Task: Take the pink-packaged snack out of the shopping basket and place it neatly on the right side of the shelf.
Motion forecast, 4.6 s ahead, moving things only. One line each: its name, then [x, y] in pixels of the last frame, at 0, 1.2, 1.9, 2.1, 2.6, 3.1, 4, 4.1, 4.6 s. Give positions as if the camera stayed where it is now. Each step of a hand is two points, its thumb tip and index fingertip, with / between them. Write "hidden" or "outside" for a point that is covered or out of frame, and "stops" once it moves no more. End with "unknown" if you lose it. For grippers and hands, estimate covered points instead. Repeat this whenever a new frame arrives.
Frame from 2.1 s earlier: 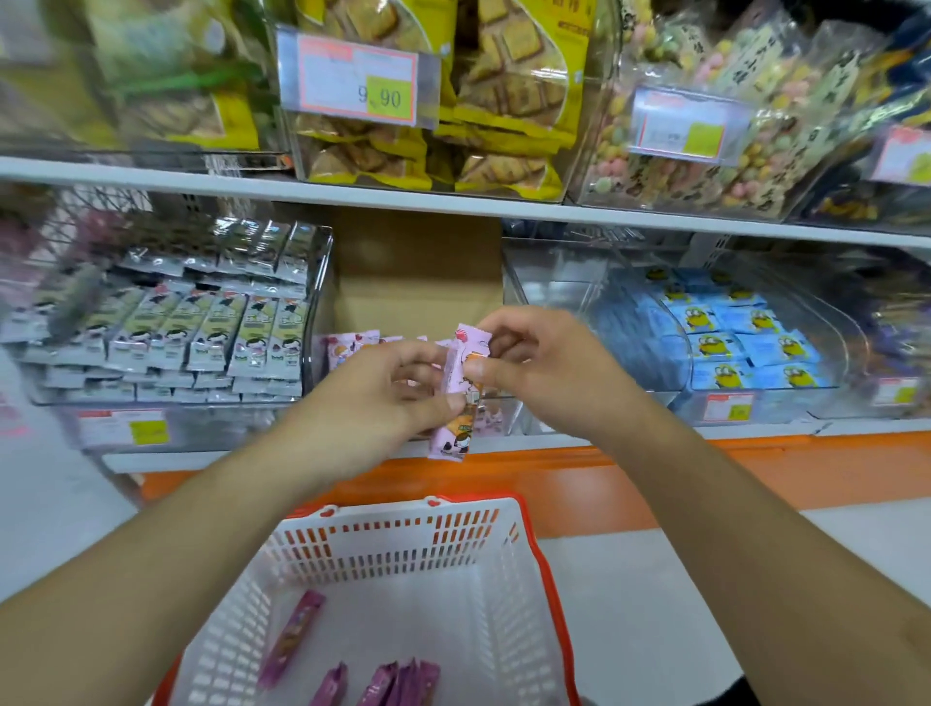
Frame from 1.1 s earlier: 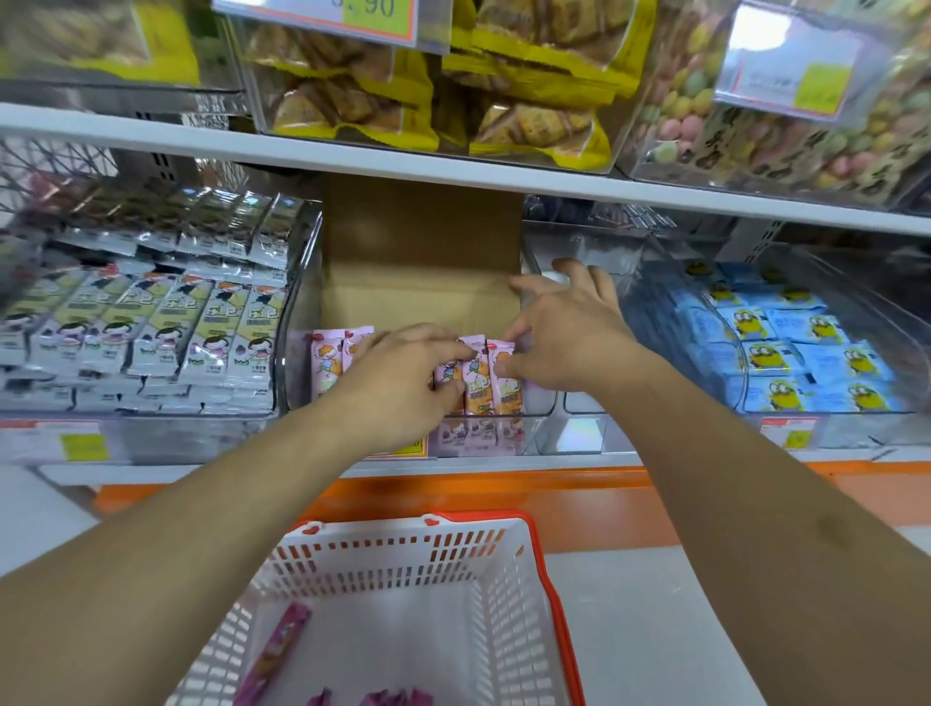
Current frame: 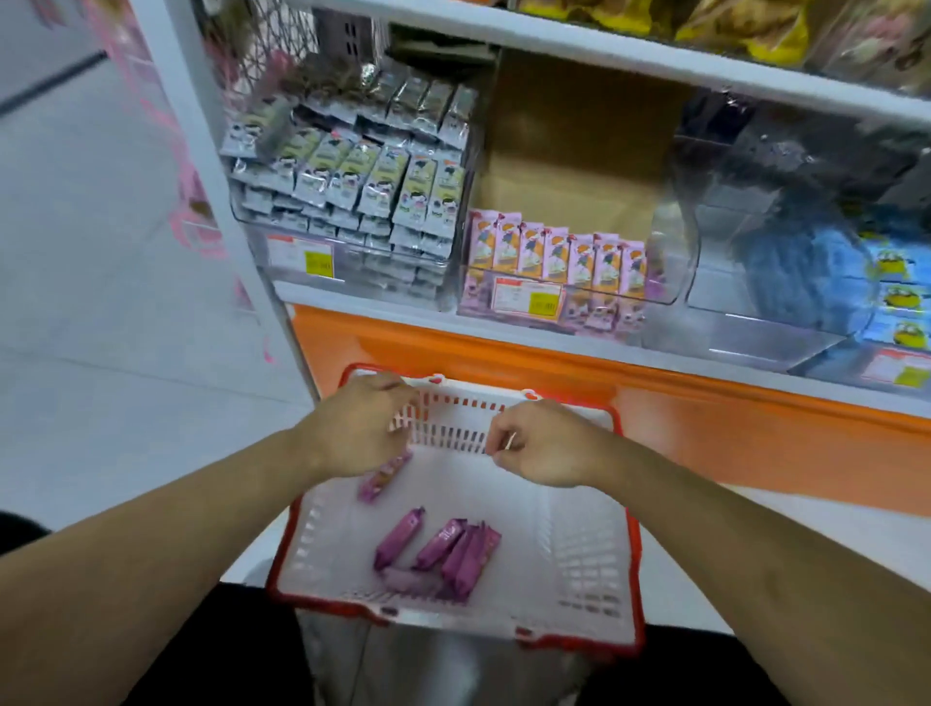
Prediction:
white shopping basket with red rim: [458, 517] [458, 517] [458, 517] [458, 517] [458, 517] [458, 517] [458, 517] [457, 511] [510, 524]
pale pink snack packet: [412, 582] [399, 555] [503, 220] [496, 198] [528, 208] [493, 212] [484, 233] stops
left hand: [403, 435]/[414, 404] [367, 447]/[344, 398] [487, 275]/[493, 267] [479, 208]/[484, 208] [522, 198]/[515, 190] [445, 181]/[456, 184] [411, 378]/[414, 354] [382, 425]/[364, 371] [437, 483]/[415, 422]
right hand: [497, 453]/[492, 458] [379, 534]/[376, 531] [544, 241]/[523, 213] [538, 274]/[545, 227] [531, 208]/[552, 169] [490, 208]/[502, 164] [506, 371]/[489, 364] [544, 428]/[536, 396] [654, 506]/[655, 460]

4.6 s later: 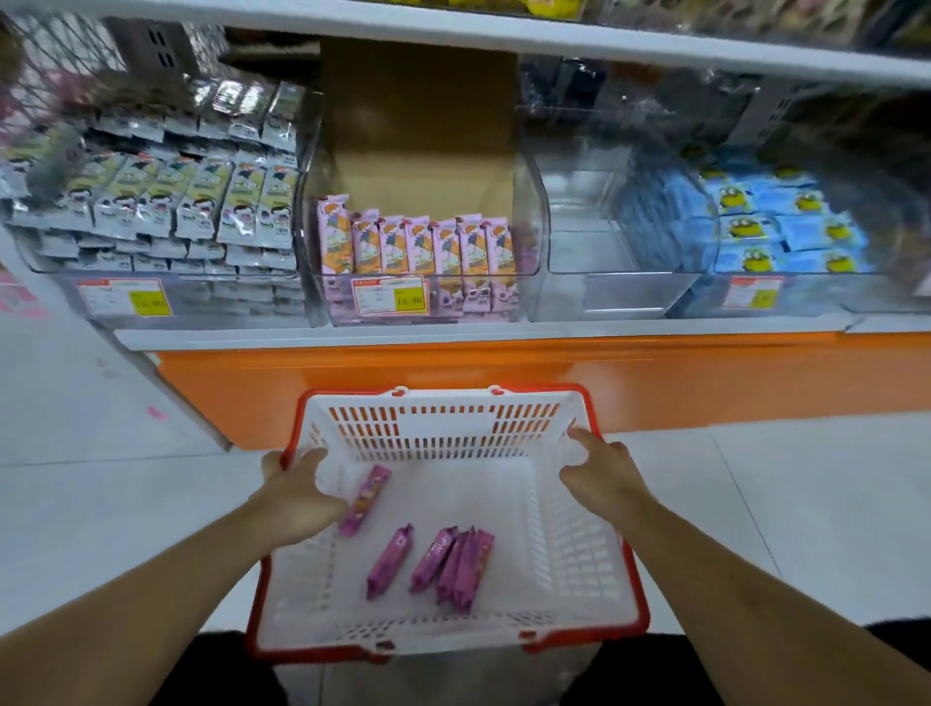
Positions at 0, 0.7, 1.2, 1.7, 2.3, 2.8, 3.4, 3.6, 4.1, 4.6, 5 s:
white shopping basket with red rim: [448, 524] [573, 526] [575, 496] stops
bright pink snack bar: [465, 569] [465, 569] [465, 569] [465, 569] [570, 549] [689, 334] [688, 226] [695, 197] [560, 231] [548, 245] [550, 242]
left hand: [349, 506]/[320, 447] [488, 498]/[474, 425] [579, 443]/[591, 399] [541, 468]/[549, 445] [543, 459]/[562, 437] [692, 345]/[679, 354] [708, 275]/[661, 243] [650, 226]/[641, 201] [567, 209]/[560, 170] [563, 209]/[564, 164] [585, 219]/[591, 172]
right hand: [572, 473]/[570, 427] [682, 482]/[692, 442] [607, 517]/[595, 510] [567, 534]/[570, 529] [569, 536]/[563, 532] [698, 316]/[704, 284] [680, 222]/[683, 222] [698, 184]/[709, 179] [554, 204]/[569, 205] [553, 216]/[546, 208] [596, 205]/[586, 190]

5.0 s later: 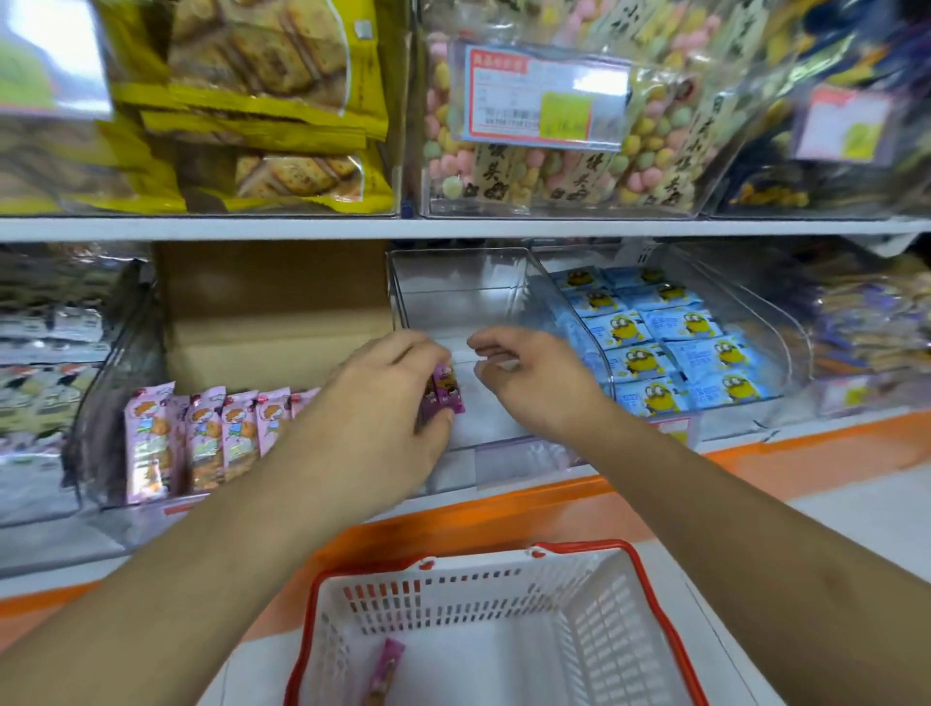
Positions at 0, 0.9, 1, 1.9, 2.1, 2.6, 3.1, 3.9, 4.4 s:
bright pink snack bar: outside outside outside [483, 612] [499, 589] [495, 468] [475, 377] [471, 383] [475, 394]
left hand: [452, 403]/[456, 344] outside/[351, 620] outside/[349, 620] [478, 606]/[452, 627] [514, 604]/[512, 606] [513, 464]/[495, 463] [420, 413]/[425, 349] [420, 413]/[422, 333] [437, 526]/[447, 487]
right hand: [478, 362]/[467, 343] outside outside [515, 619]/[493, 577] [551, 581]/[521, 534] [485, 516]/[495, 408] [467, 396]/[462, 333] [466, 393]/[459, 320] [508, 424]/[491, 412]

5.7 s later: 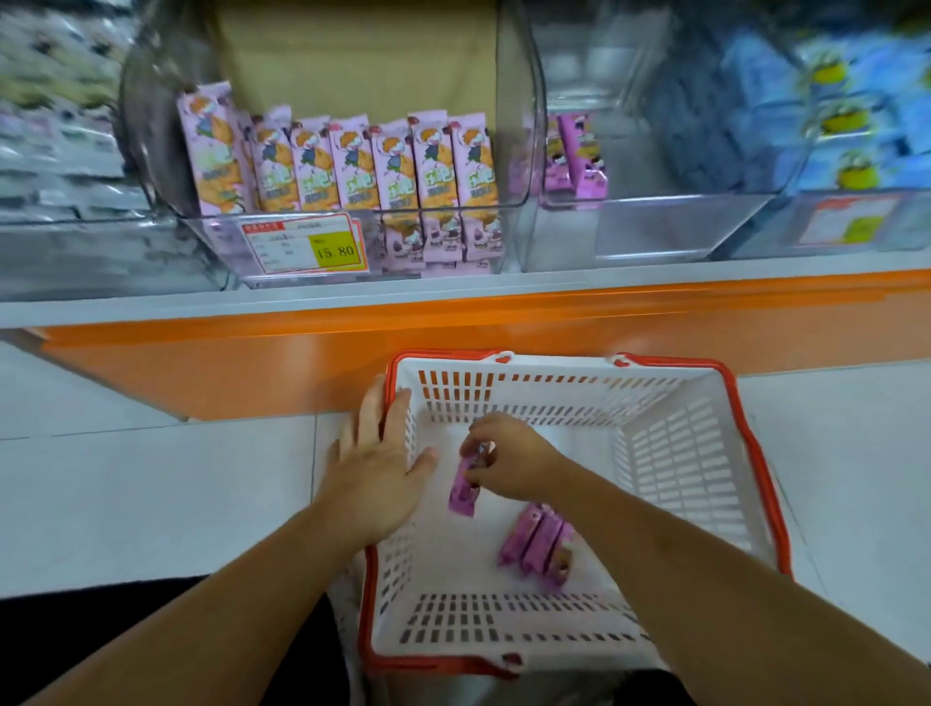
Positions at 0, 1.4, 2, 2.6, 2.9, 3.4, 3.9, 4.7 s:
bright pink snack bar: [470, 477] [642, 95] [588, 165] [606, 160] [608, 153] [610, 140] stops
bright pink snack bar: [519, 534] [519, 534] [519, 534] [519, 534] [519, 534] [519, 534] [511, 545] [497, 518]
left hand: [437, 442]/[407, 383] [692, 127]/[693, 4] [618, 175]/[598, 137] [632, 150]/[628, 75] [760, 149]/[744, 133] [452, 454]/[408, 382] [458, 459]/[411, 400] [451, 441]/[423, 400]
right hand: [471, 473]/[465, 455] [782, 88]/outside [750, 147]/[782, 40] [771, 156]/[807, 25] [784, 216]/[770, 173] [561, 515]/[545, 478] [533, 525]/[532, 509] [529, 501]/[517, 475]

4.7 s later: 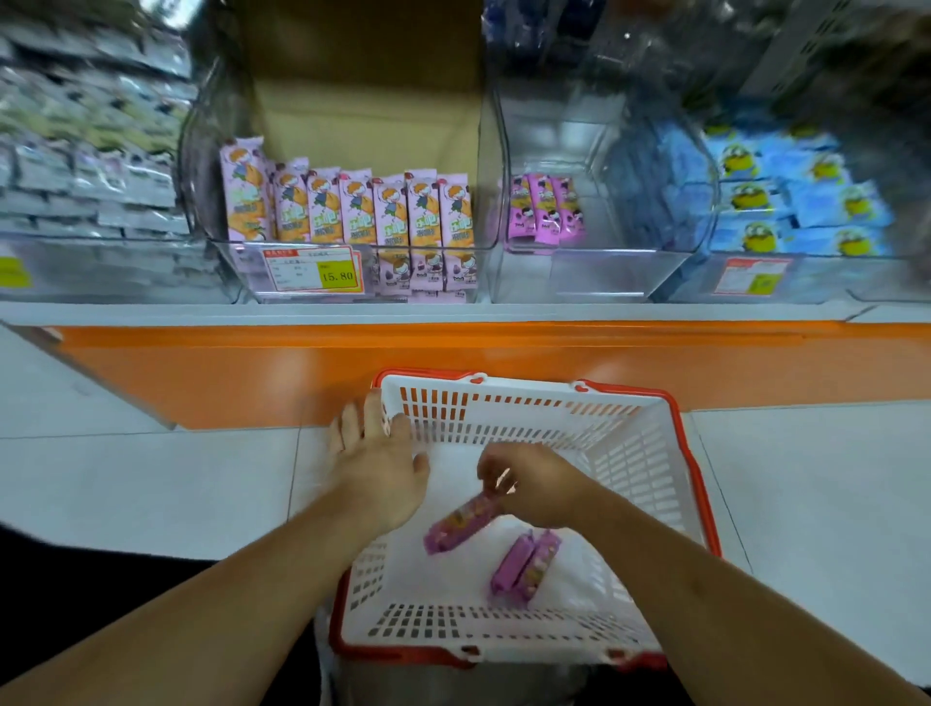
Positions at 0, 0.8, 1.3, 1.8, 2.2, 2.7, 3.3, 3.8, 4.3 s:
bright pink snack bar: [463, 523] [613, 238] [619, 230] [640, 156] [598, 205] [610, 198] stops
bright pink snack bar: [512, 563] [512, 563] [512, 563] [512, 563] [512, 563] [512, 563] [512, 563] [512, 563] [484, 564]
left hand: [425, 449]/[402, 412] [638, 276]/[613, 191] [639, 298]/[652, 145] [674, 186]/[621, 143] [617, 227]/[594, 182] [610, 200]/[610, 147] [479, 424]/[466, 376] [430, 463]/[399, 396] [431, 463]/[399, 403]
right hand: [493, 508]/[483, 484] [643, 220]/[638, 216] [618, 208]/[618, 211] [713, 182]/[712, 136] [712, 197]/[712, 139] [714, 201]/[724, 132] [587, 415]/[574, 397] [521, 554]/[512, 528] [515, 544]/[515, 548]

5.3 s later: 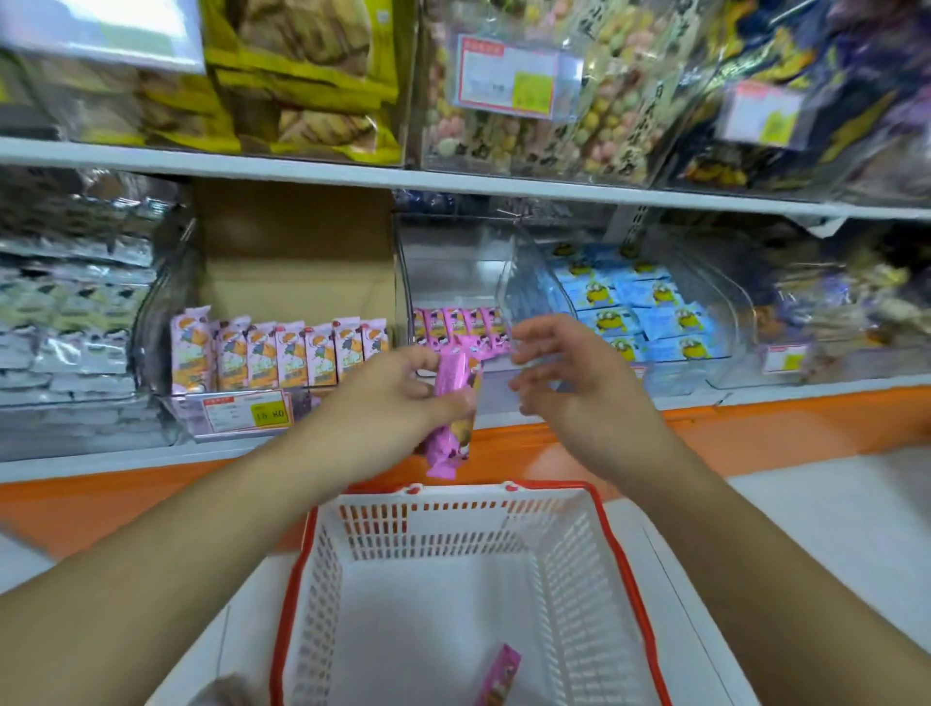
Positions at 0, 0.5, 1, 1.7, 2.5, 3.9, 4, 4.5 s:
bright pink snack bar: [452, 410] [499, 391] [508, 355] [465, 314] [426, 320] stops
bright pink snack bar: [499, 677] [499, 677] hidden hidden hidden [463, 638] [449, 599] [466, 446]
left hand: [482, 395]/[470, 387] [514, 419]/[500, 311] [518, 416]/[530, 309] [434, 317]/[431, 242] [429, 311]/[427, 269] [346, 576]/[312, 507] [342, 562]/[314, 503] [470, 430]/[454, 445]
right hand: [521, 391]/[507, 340] [484, 439]/[480, 325] [528, 372]/[516, 304] [466, 296]/[478, 279] [441, 291]/[437, 284] [466, 646]/[460, 614] [450, 606]/[443, 570] [454, 454]/[449, 356]

